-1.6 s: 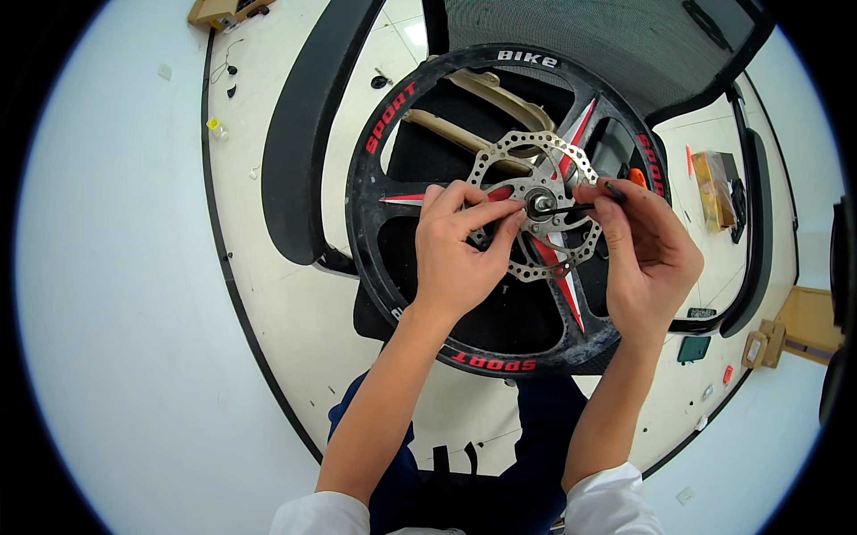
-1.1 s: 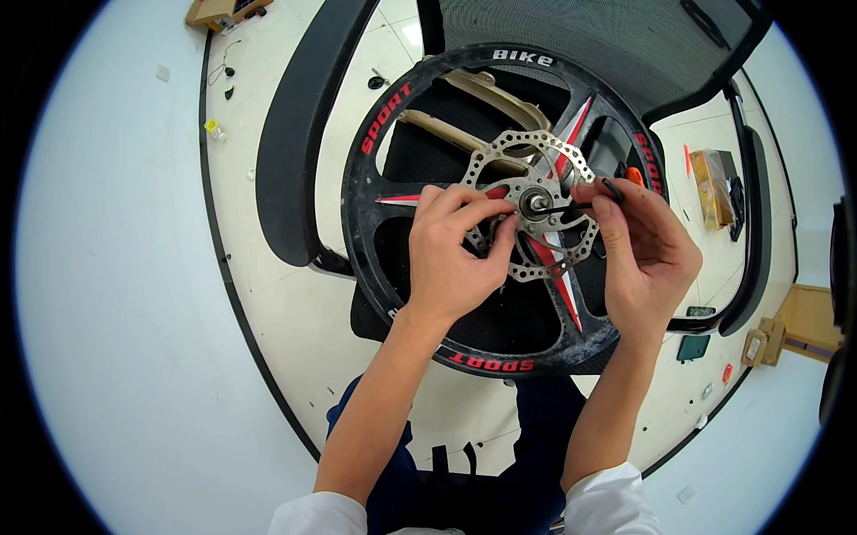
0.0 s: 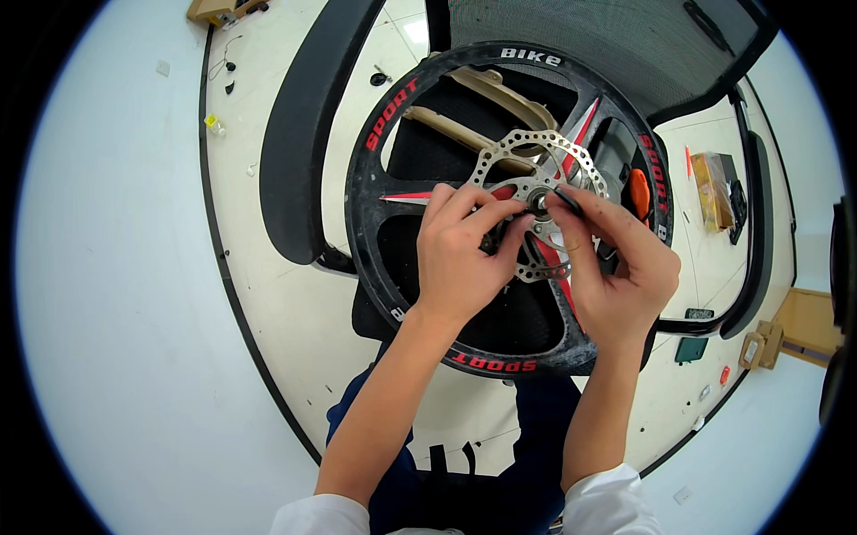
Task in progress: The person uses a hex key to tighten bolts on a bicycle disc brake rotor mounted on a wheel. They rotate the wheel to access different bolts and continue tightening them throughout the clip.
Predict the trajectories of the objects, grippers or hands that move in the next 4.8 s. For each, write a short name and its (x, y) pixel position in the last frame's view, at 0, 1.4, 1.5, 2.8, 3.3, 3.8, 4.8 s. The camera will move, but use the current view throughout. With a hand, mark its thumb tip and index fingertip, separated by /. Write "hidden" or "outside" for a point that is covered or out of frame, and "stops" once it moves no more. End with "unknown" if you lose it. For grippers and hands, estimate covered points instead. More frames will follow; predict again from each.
black L-shaped hex key: (562, 199) (551, 208) (550, 203) (561, 203) (571, 211) (566, 219) (560, 214)
left hand: (514, 223)/(520, 204) (520, 221)/(530, 203) (519, 222)/(532, 204) (528, 216)/(545, 196) (536, 226)/(544, 205) (529, 228)/(550, 210) (527, 231)/(545, 210)
right hand: (561, 214)/(565, 189) (535, 212)/(547, 180) (538, 214)/(548, 185) (563, 216)/(577, 186) (576, 207)/(585, 202) (572, 208)/(582, 190) (562, 211)/(588, 232)

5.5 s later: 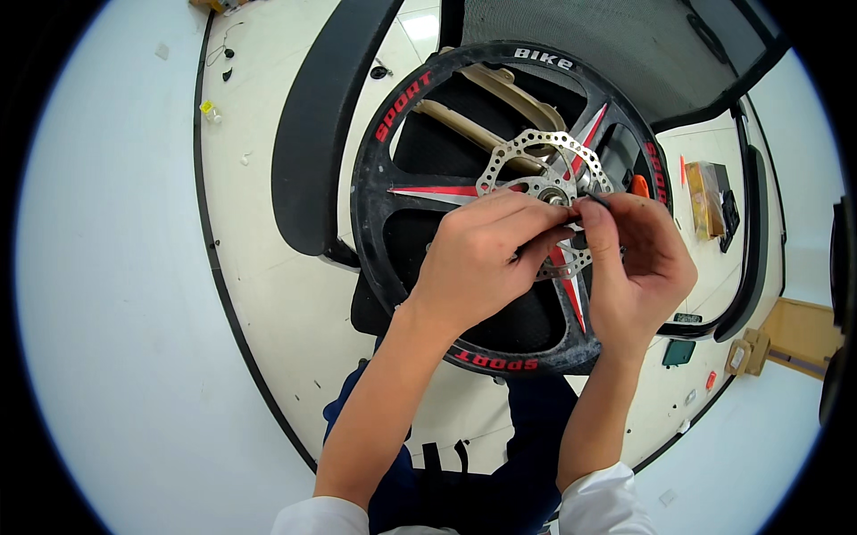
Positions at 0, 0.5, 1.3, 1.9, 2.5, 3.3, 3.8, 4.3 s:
black L-shaped hex key: (584, 207) (631, 229) (648, 227) (636, 223) (637, 227) (587, 191) (604, 197) (598, 186)
left hand: (553, 228)/(562, 212) (506, 290)/(497, 282) (526, 185)/(532, 172) (519, 190)/(526, 176) (522, 189)/(532, 178) stops
right hand: (588, 210)/(607, 200) (669, 201)/(674, 199) (676, 204)/(680, 206) (665, 196)/(668, 197) (662, 201)/(666, 201) (613, 176)/(616, 168) (637, 179)/(637, 174) (634, 174)/(634, 167)

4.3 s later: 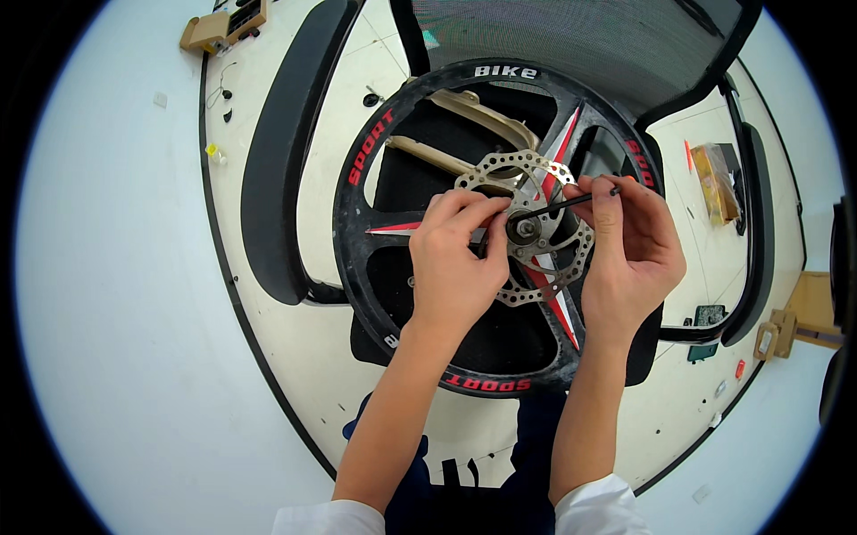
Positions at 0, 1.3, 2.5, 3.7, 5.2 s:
black L-shaped hex key: (562, 205) (552, 202) (539, 204) (540, 201) (608, 225)
right hand: (600, 185)/(601, 177) (582, 190)/(586, 179) (561, 197)/(566, 180) (541, 202)/(550, 190) (610, 210)/(618, 203)

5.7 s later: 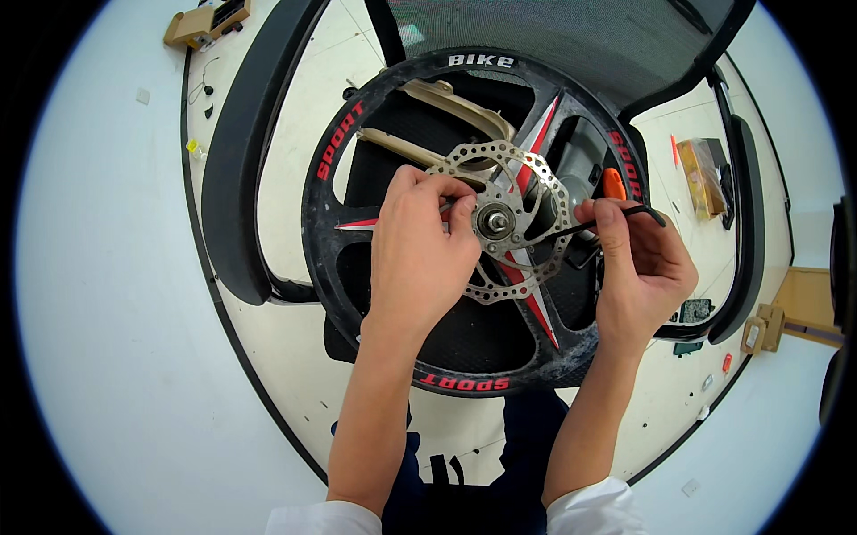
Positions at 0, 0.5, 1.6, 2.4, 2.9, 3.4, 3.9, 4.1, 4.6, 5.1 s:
black L-shaped hex key: (593, 222) (558, 203) (522, 177) (524, 177) (511, 184) (521, 189) (501, 179) (512, 199) (510, 186) (552, 185)
left hand: (464, 202)/(462, 196) (471, 199)/(470, 192) (475, 213)/(477, 198) (485, 209)/(492, 190) (476, 207)/(492, 184) (478, 211)/(492, 188) (479, 201)/(493, 178) (478, 207)/(495, 184) (485, 205)/(496, 181) (506, 228)/(516, 212)
right hand: (600, 207)/(604, 200) (562, 192)/(565, 180) (540, 160)/(530, 149) (500, 189)/(509, 169) (496, 197)/(510, 168) (493, 196)/(507, 186) (510, 191)/(522, 153) (514, 186)/(533, 158) (523, 184)/(544, 156) (578, 172)/(579, 167)

